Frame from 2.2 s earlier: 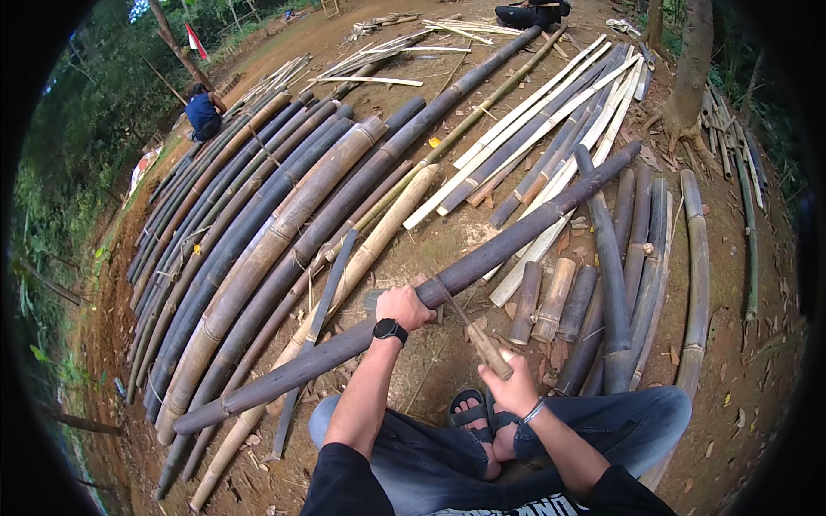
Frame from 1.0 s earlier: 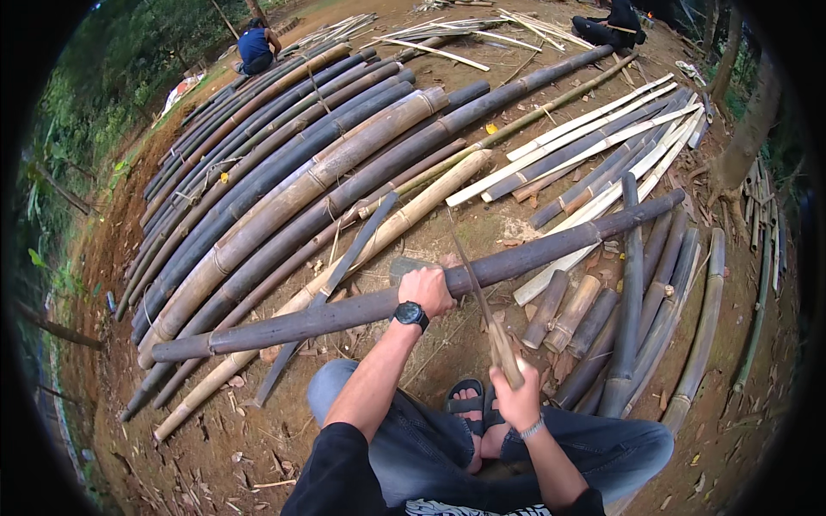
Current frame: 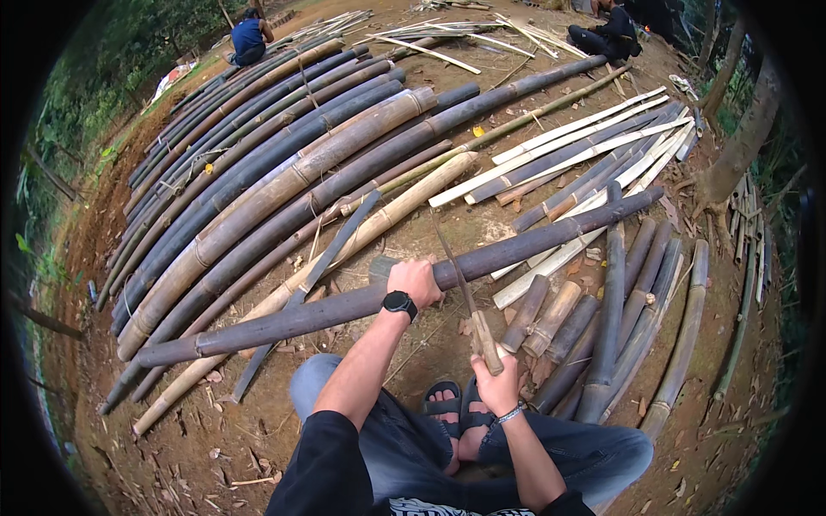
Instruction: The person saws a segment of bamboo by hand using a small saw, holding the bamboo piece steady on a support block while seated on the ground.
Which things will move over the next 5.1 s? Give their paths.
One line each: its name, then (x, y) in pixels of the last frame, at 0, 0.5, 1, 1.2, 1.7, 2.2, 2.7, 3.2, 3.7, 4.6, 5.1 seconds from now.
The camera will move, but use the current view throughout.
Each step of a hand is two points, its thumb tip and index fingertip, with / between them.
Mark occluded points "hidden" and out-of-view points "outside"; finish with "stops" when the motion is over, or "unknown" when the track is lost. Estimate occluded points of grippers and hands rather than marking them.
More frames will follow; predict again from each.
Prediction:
long dark bamboo pole: (445, 275) (450, 266) (453, 256) (442, 268) (436, 271) (437, 274) (435, 273) (426, 267) stops
hand saw with wooden handle: (470, 302) (454, 304) (441, 302) (444, 303) (446, 309) (450, 307) (544, 289) (544, 314) (539, 325) stops
short grey-green bamboo support block: (387, 270) (387, 270) (387, 270) (387, 270) (387, 270) (387, 270) (387, 270) (387, 270) (387, 270) (427, 282) (412, 292)
left hand: (443, 296)/(424, 285) (424, 294)/(404, 283) (415, 298)/(394, 287) (418, 300)/(397, 290) (421, 298)/(399, 287) (423, 301)/(403, 287) (425, 300)/(404, 277) (415, 296)/(393, 273) (407, 295)/(389, 269) (402, 297)/(383, 273) (407, 293)/(392, 269)
right hand: (477, 357)/(479, 354) (455, 347)/(460, 348) (450, 339)/(458, 333) (451, 342)/(466, 337) (457, 349)/(469, 340) (468, 345)/(480, 343) (542, 339)/(554, 339) (528, 360)/(543, 352) (513, 370)/(524, 357) (436, 312)/(451, 272) (409, 332)/(435, 305)

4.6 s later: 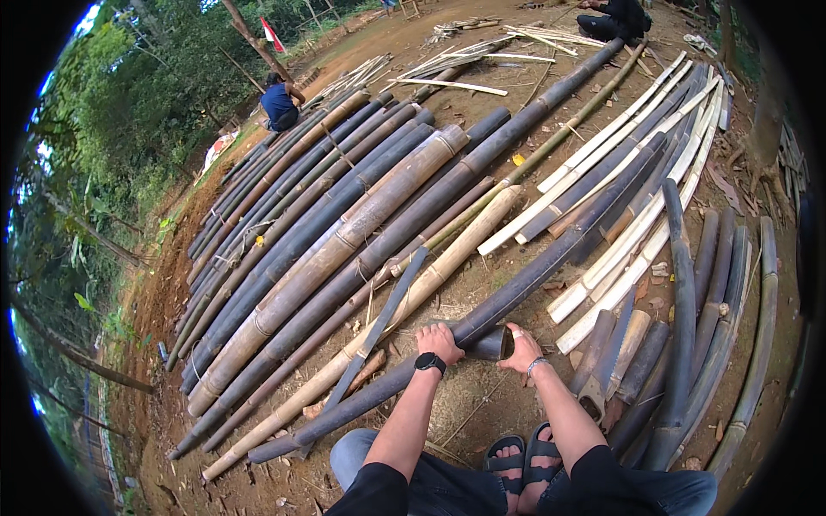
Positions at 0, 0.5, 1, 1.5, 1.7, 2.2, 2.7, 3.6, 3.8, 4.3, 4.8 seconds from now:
long dark bamboo pole: (480, 320) (483, 317) (479, 316) (480, 317) (482, 317) (482, 308) (486, 309) (485, 305) (488, 303) (490, 302) (498, 294)
short grey-green bamboo support block: (478, 342) (463, 352) (459, 356) (461, 357) (462, 356) (453, 338) stops
left hand: (461, 353)/(439, 330) (465, 349)/(447, 326) (468, 349)/(449, 326) (467, 350)/(448, 329) (468, 350)/(449, 329) (463, 339)/(448, 320) (470, 342)/(448, 314) stops
right hand: (497, 363)/(510, 319) (471, 386)/(496, 357) (455, 386)/(486, 364) (457, 385)/(486, 361) (457, 381)/(485, 358) (452, 369)/(480, 344) (515, 398)/(529, 375) (587, 465)/(605, 438) (583, 475)/(601, 449) (572, 438)/(591, 414) (573, 431)/(589, 410)

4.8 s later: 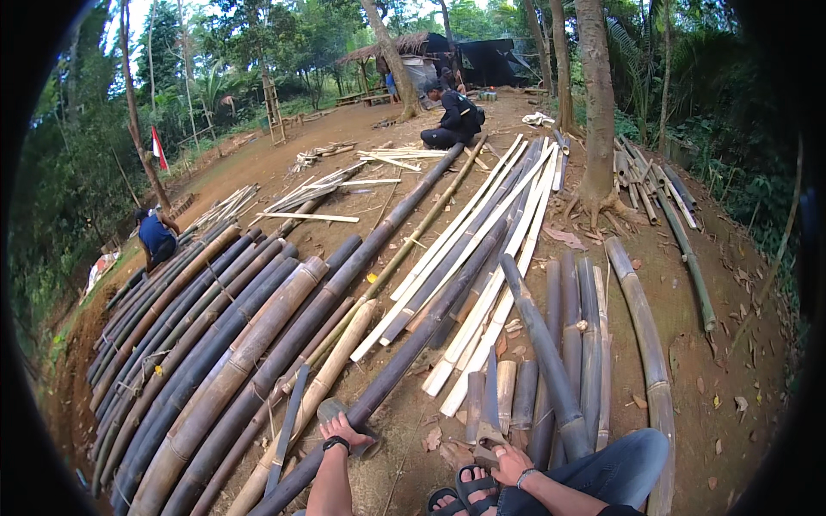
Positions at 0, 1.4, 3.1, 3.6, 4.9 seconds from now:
hand saw with wooden handle: (489, 417) (493, 422) (520, 421) (527, 424) (527, 414)
right hand: (491, 470)/(496, 449) (497, 476)/(500, 460) (538, 440)/(558, 445) (551, 445)/(571, 439) (568, 428)/(581, 424)

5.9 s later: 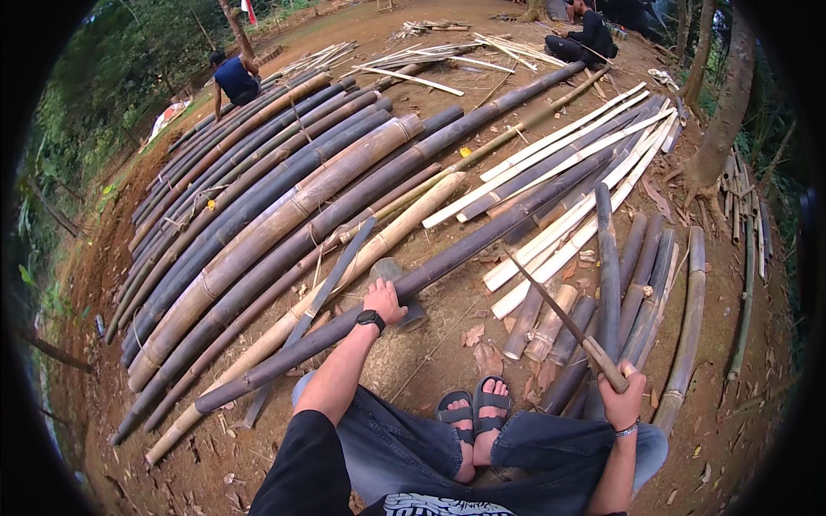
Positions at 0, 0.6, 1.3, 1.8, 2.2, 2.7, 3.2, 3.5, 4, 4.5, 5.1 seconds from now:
hand saw with wooden handle: (568, 322) (564, 332) (561, 352) (549, 369) (555, 359) stops
right hand: (604, 374)/(617, 384) (597, 377)/(611, 385) (585, 383)/(597, 385) (569, 394)/(584, 389) (574, 389)/(589, 385) (577, 389)/(591, 383) stops

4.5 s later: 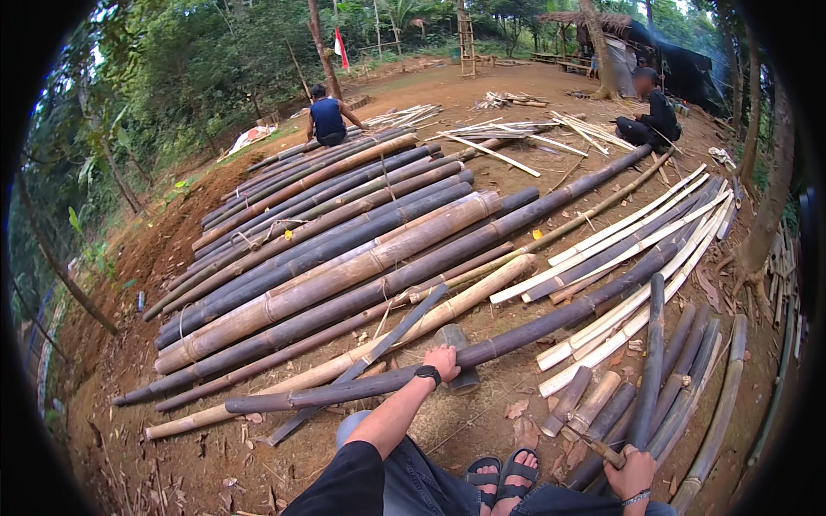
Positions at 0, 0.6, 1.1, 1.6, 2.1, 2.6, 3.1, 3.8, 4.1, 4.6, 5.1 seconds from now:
hand saw with wooden handle: (585, 437) (586, 439) (584, 440) (580, 441) (581, 449) (576, 455) (583, 453) (577, 445) stops
right hand: (608, 464)/(624, 464) (606, 465)/(623, 465) (604, 466)/(621, 466) (598, 470)/(617, 468) (592, 468)/(609, 464) (583, 474)/(600, 468) (588, 470)/(604, 464) stops

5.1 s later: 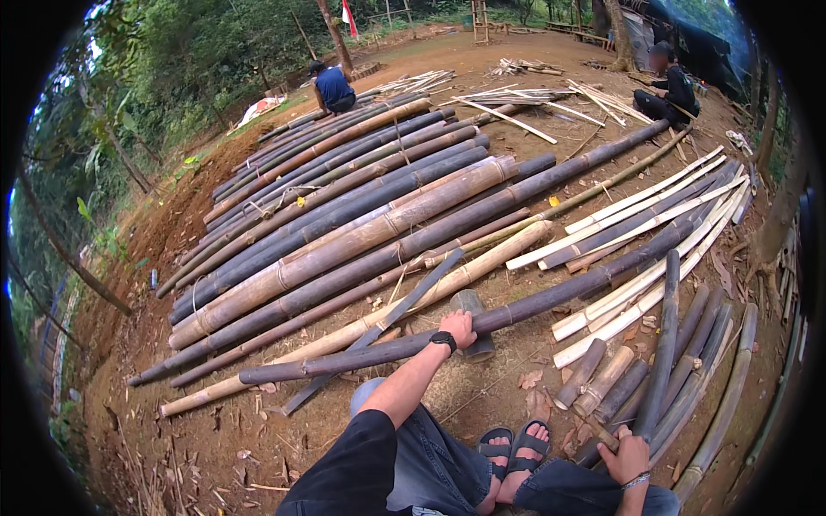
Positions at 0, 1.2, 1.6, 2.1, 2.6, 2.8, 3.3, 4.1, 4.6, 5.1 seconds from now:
hand saw with wooden handle: (587, 418) (593, 428) (593, 427) (611, 402) (531, 338) (529, 342) (526, 348) (522, 337) (526, 361) (523, 353)
left hand: (474, 334)/(466, 320) (473, 338)/(461, 317) (473, 342)/(464, 318) (472, 340)/(461, 319) (495, 337)/(479, 310) (493, 336)/(479, 313) (487, 335)/(477, 318) stops
right hand: (601, 450)/(618, 441) (601, 449)/(617, 444) (600, 450)/(616, 444) (644, 438)/(653, 442) (544, 382)/(548, 388) (539, 384)/(545, 391) (534, 385)/(539, 390) (526, 376)/(530, 374) (532, 403)/(534, 403) (529, 393)/(532, 394)

